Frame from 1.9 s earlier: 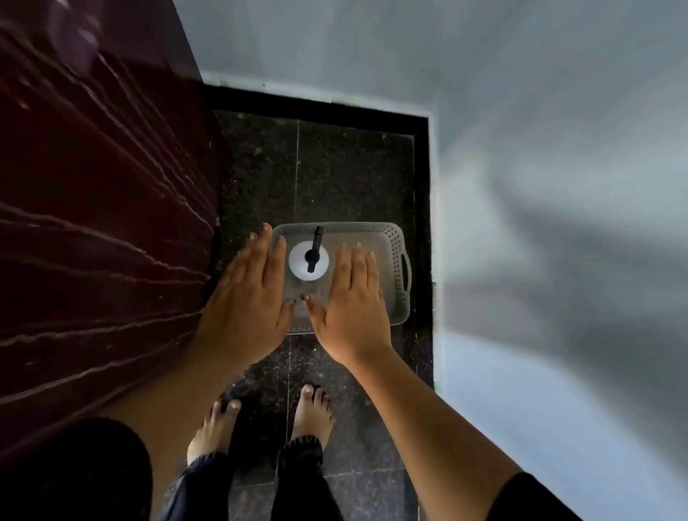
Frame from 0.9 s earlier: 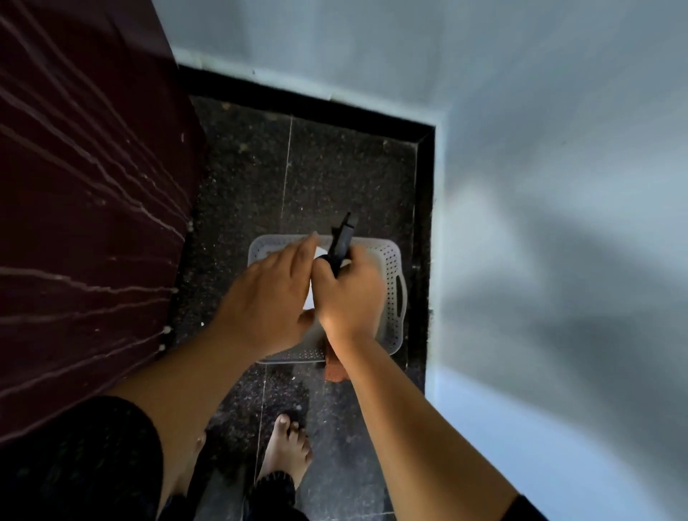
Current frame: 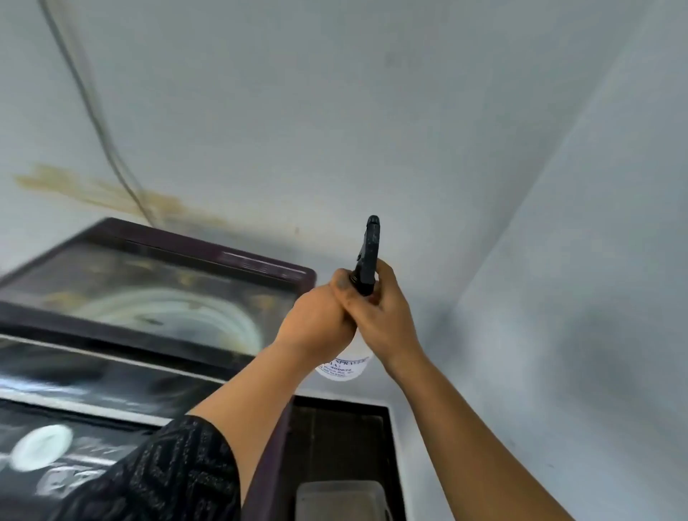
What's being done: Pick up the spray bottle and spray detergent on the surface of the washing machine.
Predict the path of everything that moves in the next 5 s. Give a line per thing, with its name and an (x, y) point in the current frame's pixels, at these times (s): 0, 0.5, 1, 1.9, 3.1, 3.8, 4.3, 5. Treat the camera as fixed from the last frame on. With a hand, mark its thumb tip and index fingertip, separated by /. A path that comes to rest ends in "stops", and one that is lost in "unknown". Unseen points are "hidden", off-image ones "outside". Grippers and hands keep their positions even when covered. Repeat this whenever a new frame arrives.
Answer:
white spray bottle with black nozzle: (353, 324) (65, 354) (64, 337) (37, 308) (161, 374) outside outside outside
left hand: (360, 300)/(358, 290) (56, 271)/(46, 284) outside (21, 311)/(29, 281) (84, 349)/(101, 311) outside outside outside
right hand: (333, 278)/(355, 261) (103, 243)/(100, 249) (59, 263)/(62, 270) (55, 239)/(41, 245) (188, 304)/(194, 305) outside (101, 408)/(100, 410) outside

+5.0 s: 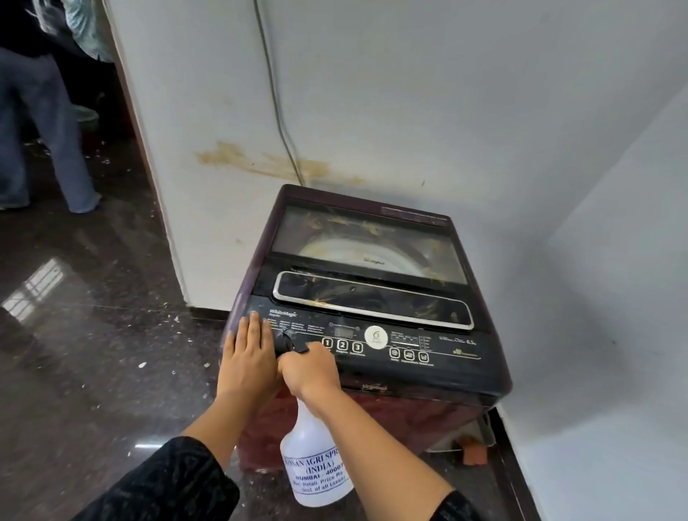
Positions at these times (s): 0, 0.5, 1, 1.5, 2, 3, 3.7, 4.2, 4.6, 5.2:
white spray bottle with black nozzle: (312, 440) (381, 440) (452, 478) (346, 509) (289, 510) (386, 507) (269, 515) (300, 516) outside outside
left hand: (280, 353)/(263, 315) (326, 351)/(312, 313) (365, 370)/(354, 331) (303, 361)/(289, 324) (281, 394)/(279, 356) (306, 407)/(292, 382) (267, 415)/(262, 393) (278, 416)/(273, 400) (324, 447)/(327, 427) (271, 465)/(270, 439)
right hand: (285, 365)/(282, 372) (384, 361)/(381, 362) (448, 394)/(442, 393) (327, 427)/(328, 431) (277, 474)/(280, 459) (395, 473)/(393, 480) (254, 487)/(258, 472) (306, 480)/(316, 465) (370, 496)/(369, 502) (264, 515)/(269, 502)

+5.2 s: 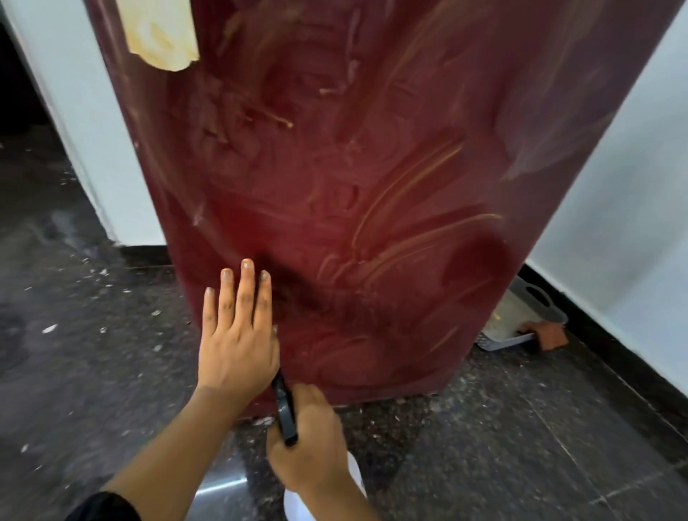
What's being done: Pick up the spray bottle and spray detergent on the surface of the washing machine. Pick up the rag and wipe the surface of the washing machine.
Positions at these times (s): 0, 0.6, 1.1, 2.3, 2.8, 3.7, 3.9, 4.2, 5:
white spray bottle with black nozzle: (310, 471) (364, 488) (438, 478) hidden outside (518, 260) (498, 278) (495, 283) (511, 249)
orange checked rag: (546, 334) (546, 334) (546, 334) (546, 334) (546, 334) (546, 334) (546, 334) (546, 334) (549, 261)
left hand: (271, 327)/(259, 273) (281, 342)/(277, 290) (334, 343)/(333, 296) outside outside (501, 250)/(512, 254) (486, 266)/(496, 273) (489, 269)/(490, 282) (530, 248)/(517, 251)
right hand: (278, 418)/(283, 398) (357, 412)/(363, 398) (427, 409)/(429, 407) outside outside (508, 266)/(497, 255) (491, 283)/(483, 273) (498, 298)/(491, 282) (539, 258)/(538, 254)

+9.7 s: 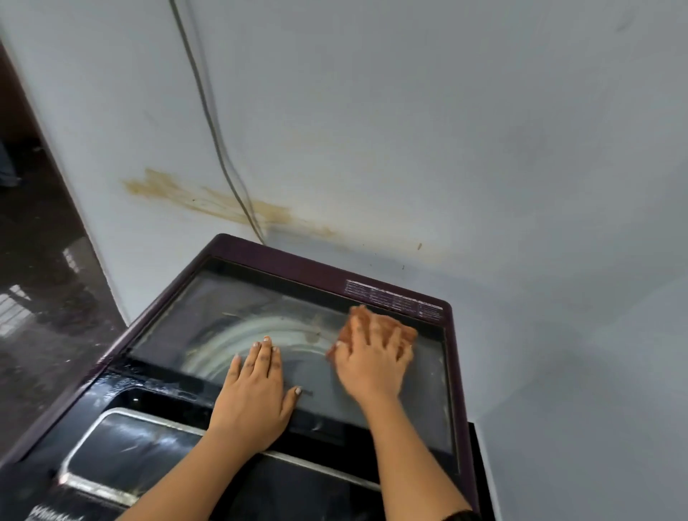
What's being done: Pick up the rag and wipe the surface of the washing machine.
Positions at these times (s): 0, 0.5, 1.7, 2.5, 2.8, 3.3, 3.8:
orange checked rag: (373, 339) (280, 316) (186, 353) (313, 398) (378, 426) (440, 454) (413, 450)
left hand: (298, 379)/(274, 337) (228, 372)/(211, 324) (115, 376)/(125, 328) (202, 434)/(201, 383) (234, 444)/(230, 391) (239, 463)/(237, 405) (246, 472)/(239, 409)
right hand: (340, 339)/(356, 312) (245, 318)/(265, 290) (142, 370)/(161, 335) (274, 400)/(290, 366) (345, 427)/(351, 394) (424, 468)/(431, 433) (422, 469)/(413, 439)

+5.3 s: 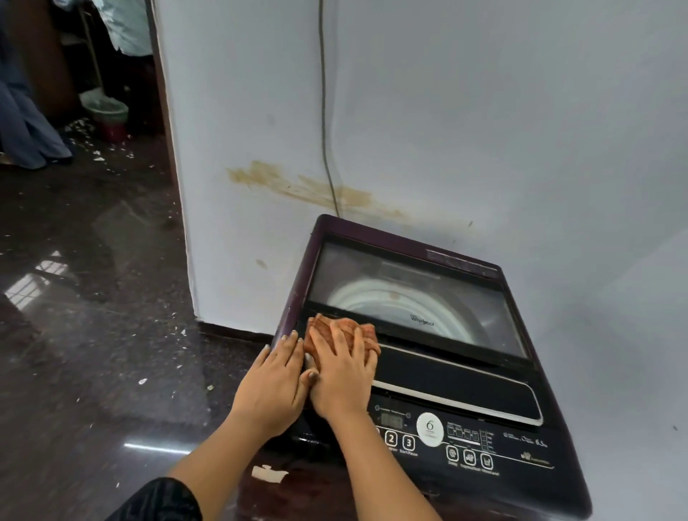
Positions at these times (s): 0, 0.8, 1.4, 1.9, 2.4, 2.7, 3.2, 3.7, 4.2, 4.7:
orange checked rag: (342, 342) (376, 426) (478, 458) (569, 499) (568, 500) (564, 503) (556, 517) outside (446, 510) (417, 489)
left hand: (312, 366)/(301, 332) (324, 395)/(316, 348) (428, 441)/(395, 389) (449, 459)/(405, 416) (438, 468)/(410, 425) (436, 471)/(419, 430) (428, 481)/(419, 440) (420, 506)/(418, 460) (400, 511)/(392, 466) (339, 510)/(319, 462)
right hand: (307, 355)/(311, 330) (349, 445)/(352, 407) (449, 474)/(442, 437) (541, 503)/(535, 472) (542, 487)/(563, 471) (538, 492)/(564, 477) (537, 508)/(579, 501) (499, 513)/(537, 500) (407, 508)/(421, 490) (381, 488)/(395, 475)

